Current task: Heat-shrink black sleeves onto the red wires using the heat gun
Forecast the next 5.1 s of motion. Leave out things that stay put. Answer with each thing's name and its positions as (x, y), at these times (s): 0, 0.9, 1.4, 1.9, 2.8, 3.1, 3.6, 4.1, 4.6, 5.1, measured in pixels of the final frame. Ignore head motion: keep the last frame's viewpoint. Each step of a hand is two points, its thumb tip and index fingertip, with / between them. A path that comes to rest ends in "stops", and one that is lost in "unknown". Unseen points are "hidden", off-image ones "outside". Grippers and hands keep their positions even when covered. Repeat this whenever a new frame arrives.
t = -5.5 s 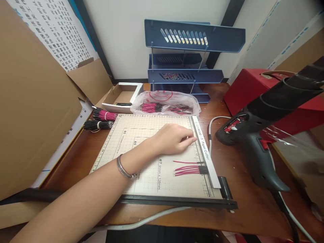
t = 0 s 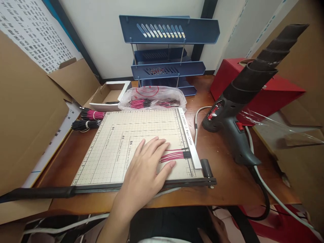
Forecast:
bunch of red wires with black sleeves: (175, 156) (176, 157) (179, 157) (181, 155) (176, 155) (176, 156) (182, 159) (182, 159) (182, 159) (178, 159)
left hand: (172, 161)/(171, 146) (174, 162)/(171, 145) (183, 172)/(176, 147) (188, 173)/(178, 149) (166, 153)/(168, 155) (166, 154)/(168, 155) (181, 151)/(179, 151) (179, 152)/(179, 152) (180, 149)/(179, 152) (176, 159)/(178, 159)

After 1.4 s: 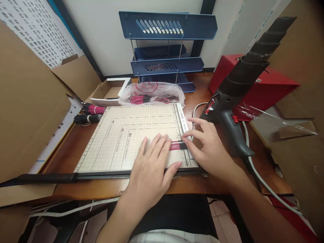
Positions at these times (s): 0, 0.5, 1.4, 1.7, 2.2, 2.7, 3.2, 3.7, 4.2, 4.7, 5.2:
left hand: (179, 161)/(172, 139) (183, 161)/(175, 140) (163, 143)/(165, 145) (163, 144)/(165, 146) (177, 142)/(175, 142) (176, 143)/(176, 144) (176, 140)/(175, 143) (171, 148)/(174, 148) (168, 148)/(171, 149) (168, 146)/(169, 147) (164, 141)/(165, 153)
right hand: (186, 136)/(183, 138) (187, 144)/(180, 142) (185, 140)/(182, 144) (183, 140)/(180, 143) (184, 140)/(182, 143) (183, 139)/(185, 142) (184, 139)/(183, 141) (179, 146)/(177, 149) (177, 147)/(176, 150) (177, 146)/(179, 152) (179, 144)/(181, 150)

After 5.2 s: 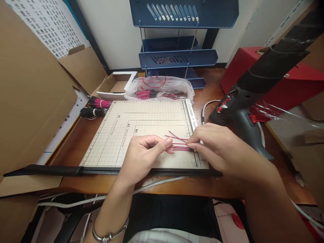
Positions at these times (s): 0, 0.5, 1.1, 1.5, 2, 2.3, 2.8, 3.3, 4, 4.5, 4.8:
red wire with black sleeve: (177, 138) (177, 139) (183, 125) (183, 136) (177, 137) (178, 137) (183, 132) (184, 133) (183, 134) stops
left hand: (174, 140)/(175, 152) (172, 139)/(172, 153) (173, 135)/(175, 135) (180, 139)/(178, 140) (167, 134)/(168, 135) (169, 137)/(168, 138) (179, 132)/(179, 137) (181, 134)/(183, 135) (180, 135)/(180, 136) (180, 134)/(179, 137) (178, 134)/(178, 138)
right hand: (191, 143)/(191, 150) (193, 142)/(194, 150) (197, 129)/(195, 131) (189, 135)/(187, 136) (190, 136)/(187, 139) (191, 135)/(189, 140) (191, 132)/(189, 133) (189, 135)/(187, 136) stops

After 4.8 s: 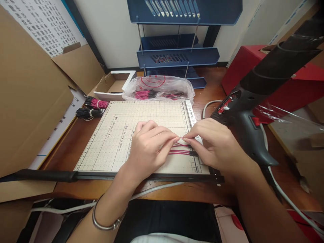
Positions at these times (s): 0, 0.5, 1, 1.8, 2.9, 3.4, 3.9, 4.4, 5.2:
red wire with black sleeve: (181, 145) (181, 145) (181, 145) (181, 145) (178, 141) (176, 140) (177, 142) (176, 141) (178, 139)
left hand: (177, 137)/(177, 141) (178, 140)/(179, 141) (176, 137)/(176, 139) (171, 140)/(172, 145) (169, 143)/(170, 145) (166, 141)/(167, 144) (169, 145)/(172, 145) (169, 146)/(171, 137) (167, 138)/(166, 142)

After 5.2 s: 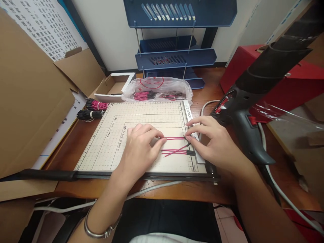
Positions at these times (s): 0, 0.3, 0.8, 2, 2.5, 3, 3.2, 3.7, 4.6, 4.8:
bunch of red wires with black sleeves: (178, 152) (178, 152) (178, 152) (178, 152) (185, 153) (183, 146) (182, 146) (174, 146) (175, 143) (175, 143)
red wire with black sleeve: (177, 151) (179, 149) (176, 140) (175, 141) (181, 140) (181, 140) (181, 140) (174, 138) hidden hidden
left hand: (164, 138)/(164, 142) (171, 149)/(171, 150) (167, 144)/(171, 144) (169, 154)/(170, 148) (182, 152)/(182, 154) (180, 145)/(178, 148) (181, 146)/(179, 149) (199, 174)/(187, 148) (204, 173)/(184, 142) (203, 172)/(184, 142)
right hand: (190, 136)/(187, 139) (188, 144)/(188, 148) (187, 138)/(186, 138) (187, 140)/(187, 142) (191, 139)/(189, 141) (191, 141)/(189, 143) (192, 141)/(189, 141) (189, 138)/(187, 140) (192, 140)/(189, 142) (190, 143)/(188, 138)

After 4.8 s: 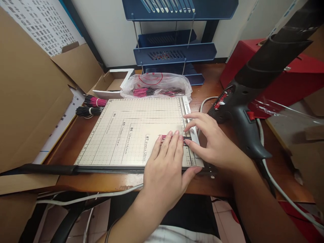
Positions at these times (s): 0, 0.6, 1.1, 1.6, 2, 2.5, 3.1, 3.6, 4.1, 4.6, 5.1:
bunch of red wires with black sleeves: (173, 138) (174, 138) (176, 139) (173, 139) (174, 139) (173, 139) (174, 139) (175, 138) (175, 138) (176, 140) (166, 141)
left hand: (200, 166)/(182, 138) (200, 168)/(184, 138) (201, 169)/(185, 139) (196, 167)/(187, 140) (190, 166)/(188, 140) (190, 165)/(189, 140) (193, 164)/(189, 139) (193, 160)/(190, 139) (192, 161)/(190, 139) (175, 156)/(173, 130) (156, 151)/(157, 129)
right hand: (188, 139)/(186, 134) (187, 136)/(182, 131) (194, 132)/(188, 126) (191, 143)/(186, 138) (192, 144)/(187, 133) (192, 142)/(188, 131) (200, 140)/(193, 127) (195, 141)/(191, 128) (196, 140)/(191, 128) (187, 152)/(184, 126) (172, 153)/(173, 132)

